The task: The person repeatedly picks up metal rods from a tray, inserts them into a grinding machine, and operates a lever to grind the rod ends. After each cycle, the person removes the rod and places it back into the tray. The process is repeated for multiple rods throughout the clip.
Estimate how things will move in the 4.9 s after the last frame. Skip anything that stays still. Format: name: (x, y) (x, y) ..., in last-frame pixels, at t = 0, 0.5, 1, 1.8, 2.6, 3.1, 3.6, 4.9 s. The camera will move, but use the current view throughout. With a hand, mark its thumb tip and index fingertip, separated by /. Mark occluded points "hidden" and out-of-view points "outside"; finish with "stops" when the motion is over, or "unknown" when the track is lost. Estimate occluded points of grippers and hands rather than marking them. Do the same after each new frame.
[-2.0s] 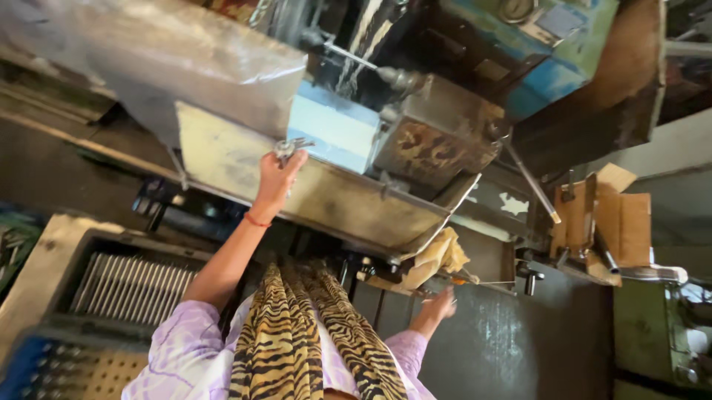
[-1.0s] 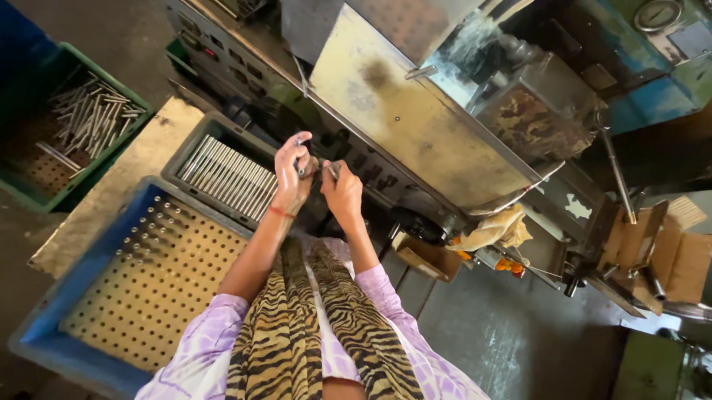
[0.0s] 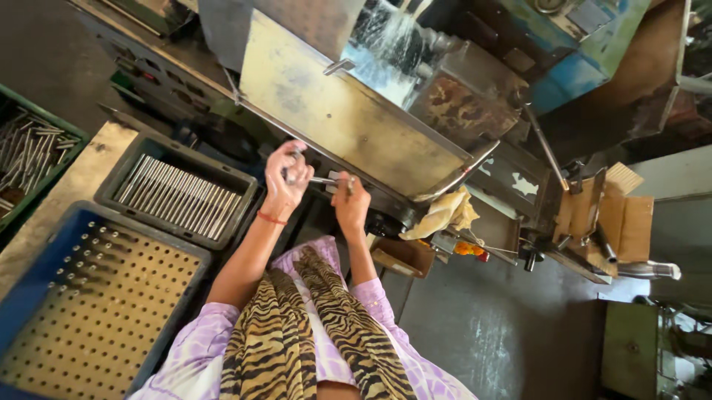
ring-shaped metal driving dog: (306, 178) (296, 159) (290, 157) (181, 185) (278, 155) (277, 193) (260, 206) (264, 217)
steel rod: (290, 170) (281, 159) (300, 184) (179, 193) (206, 211) hidden hidden hidden
small bunch of steel rods: hidden hidden hidden hidden hidden (79, 260) (82, 252) (158, 253)
left hand: (288, 155)/(296, 147) (279, 139)/(283, 138) (300, 151)/(300, 162) (190, 165)/(190, 187) (207, 210)/(209, 212) (76, 246)/(56, 239) (82, 233)/(82, 251) (106, 236)/(110, 241)
right hand: (344, 174)/(341, 187) (449, 131)/(450, 144) (429, 132)/(433, 130) (214, 169)/(203, 163) (290, 163)/(295, 161) (286, 199)/(292, 196) (270, 211)/(275, 206) (272, 226)/(276, 219)

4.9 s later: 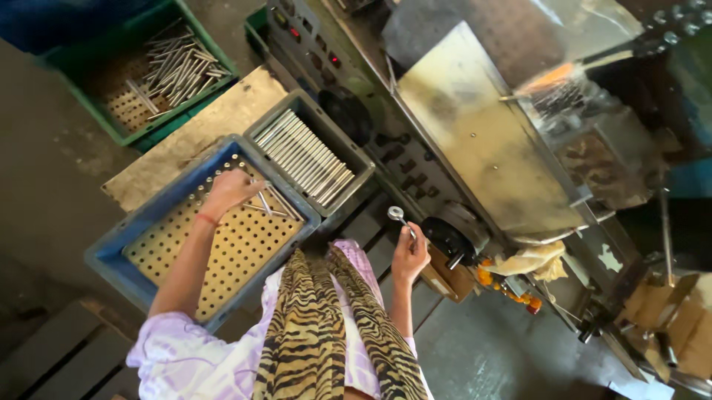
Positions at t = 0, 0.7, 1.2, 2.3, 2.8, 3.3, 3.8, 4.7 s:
ring-shaped metal driving dog: (400, 218) (459, 228) (495, 245) (528, 251) (489, 236) (536, 196) (587, 70) (583, 53)
steel rod: hidden hidden hidden hidden hidden (634, 77) (606, 65) (589, 67)
steel rod: (236, 184) (428, 239) (481, 245) (490, 253) (454, 237) (495, 199) (572, 96) (584, 70)
left hand: (262, 184)/(259, 188) (456, 230)/(457, 217) (503, 254)/(502, 244) (535, 255)/(534, 248) (490, 244)/(490, 233) (531, 200)/(532, 196) (600, 74)/(593, 61) (595, 56)/(580, 45)
right hand: (405, 228)/(410, 224) (469, 244)/(468, 236) (502, 261)/(484, 261) (510, 269)/(505, 276) (488, 270)/(479, 267) (535, 233)/(525, 235) (697, 255)/(695, 269) (689, 265)/(671, 273)

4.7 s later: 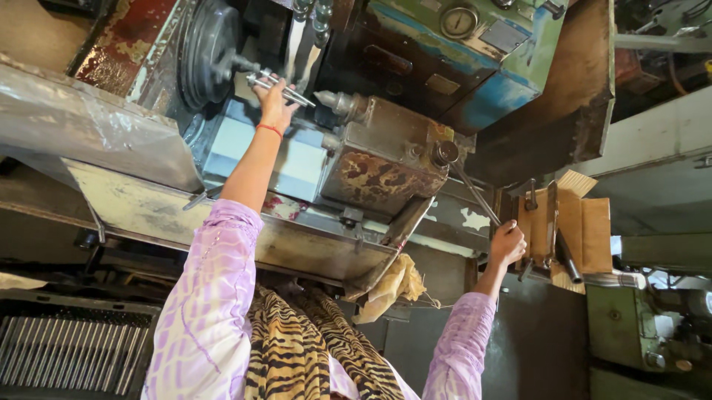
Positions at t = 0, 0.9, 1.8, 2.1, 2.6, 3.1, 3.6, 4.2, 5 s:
ring-shaped metal driving dog: (265, 78) (258, 74) (248, 77) (248, 77) hidden hidden hidden hidden hidden
ring-shaped metal driving dog: (255, 81) (247, 83) (191, 204) (108, 269) (72, 308) (35, 334) (7, 362) outside (174, 311)
steel rod: (277, 92) (266, 89) (171, 221) (81, 286) (27, 344) outside outside outside hidden
left hand: (285, 72)/(266, 64) (279, 66)/(257, 55) (211, 209)/(210, 213) (126, 265)/(99, 272) (80, 289)/(78, 317) (43, 314)/(45, 341) (18, 335)/(22, 364) outside/(2, 381) outside
right hand: (514, 216)/(508, 227) (500, 232)/(504, 235) (432, 306)/(427, 312) (293, 257)/(292, 250) (119, 284)/(119, 296) (76, 306)/(72, 316) (47, 332)/(43, 340) (34, 356)/(36, 347) (199, 318)/(203, 307)

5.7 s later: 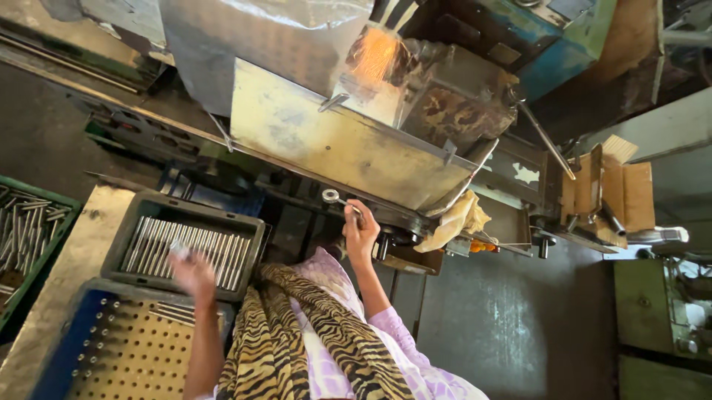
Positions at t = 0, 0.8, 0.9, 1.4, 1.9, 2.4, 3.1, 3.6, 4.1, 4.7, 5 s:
ring-shaped metal driving dog: (336, 198) (344, 219) (349, 215) (387, 193) (401, 197) (401, 196) (375, 211) (236, 210) (296, 150) (392, 35) (395, 31)
steel rod: (181, 252) (333, 222) (338, 216) (370, 198) (381, 203) (373, 211) (349, 233) (245, 237) (292, 189) (395, 65) (393, 61)
left hand: (192, 246)/(188, 241) (339, 234)/(346, 214) (346, 226)/(348, 206) (392, 199)/(388, 189) (406, 205)/(403, 197) (401, 200)/(399, 191) (378, 213)/(373, 207) (232, 202)/(233, 224) (292, 149)/(289, 154) (404, 24)/(391, 25) (402, 10)/(393, 14)
right hand: (347, 208)/(349, 202) (362, 215)/(349, 225) (371, 211)/(358, 227) (400, 207)/(403, 206) (408, 213)/(411, 212) (413, 230)/(415, 228) (393, 238)/(391, 240) (396, 241)/(396, 242) (463, 202)/(466, 206) (564, 156)/(564, 165) (571, 144)/(564, 159)

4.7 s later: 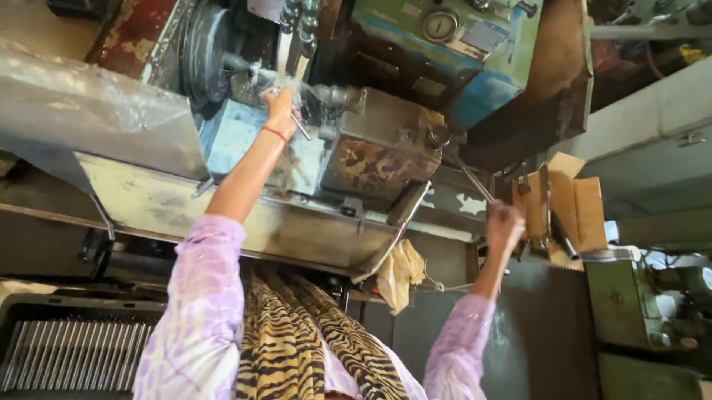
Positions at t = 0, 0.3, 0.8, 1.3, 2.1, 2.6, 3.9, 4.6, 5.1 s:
ring-shaped metal driving dog: (255, 70) (255, 70) (255, 70) (259, 67) (273, 65) (247, 75) (284, 101) (140, 275) (42, 357)
ring-shaped metal driving dog: (278, 94) (282, 89) (279, 89) (276, 83) (286, 60) (260, 69) (258, 68) hidden hidden
steel rod: (279, 79) (284, 78) (285, 78) (283, 78) (295, 83) (273, 84) (283, 114) (133, 281) (30, 368)
steel rod: (296, 120) (293, 116) (293, 116) (289, 109) (307, 80) (284, 79) (284, 81) (284, 81) hidden
left hand: (295, 77)/(283, 78) (291, 62)/(283, 66) (289, 72)/(283, 72) (288, 72)/(278, 66) (305, 61)/(291, 51) (282, 65)/(261, 57) (311, 108)/(296, 114) (156, 263)/(147, 273) (43, 334)/(43, 366)
right hand: (494, 202)/(496, 210) (501, 186)/(498, 200) (506, 188)/(501, 204) (506, 190)/(501, 204) (507, 189)/(502, 202) (508, 188)/(503, 203) (411, 302)/(402, 306) (256, 259)/(252, 260) (72, 328)/(76, 341)

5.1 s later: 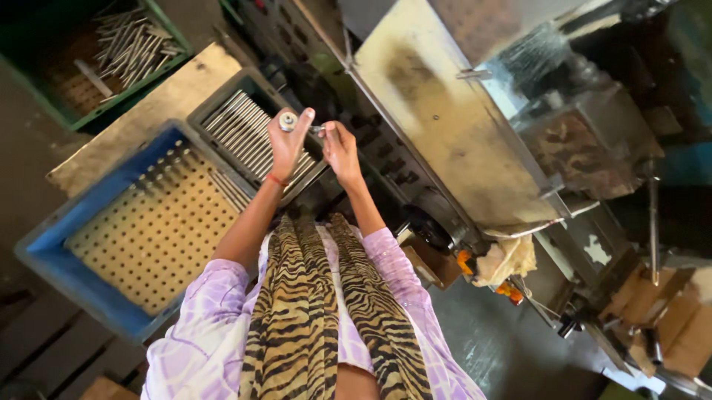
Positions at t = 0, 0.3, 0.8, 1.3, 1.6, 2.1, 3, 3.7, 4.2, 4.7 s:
ring-shaped metal driving dog: (294, 123) (274, 129) (324, 97) (387, 158) (390, 168) (395, 167) (432, 185) (449, 176) (464, 182) (476, 181)
steel rod: (287, 124) (270, 133) (284, 167) hidden hidden hidden hidden hidden hidden hidden
steel rod: hidden hidden hidden hidden (227, 197) (277, 97) (425, 183) (437, 174) (428, 189) (441, 187)
left hand: (308, 108)/(292, 130) (288, 109)/(278, 133) (298, 149)/(289, 150) (245, 164)/(245, 167) (246, 195)/(238, 199) (263, 119)/(264, 108) (427, 196)/(436, 177) (456, 187)/(457, 176) (470, 195)/(471, 188) (481, 186)/(482, 181)
right hand: (328, 117)/(317, 128) (312, 115)/(297, 117) (347, 111)/(346, 105) (401, 174)/(399, 169) (400, 180)/(400, 175) (404, 181)/(406, 175) (444, 195)/(434, 191) (453, 199)/(456, 198) (465, 206)/(467, 204) (474, 212)/(472, 208)

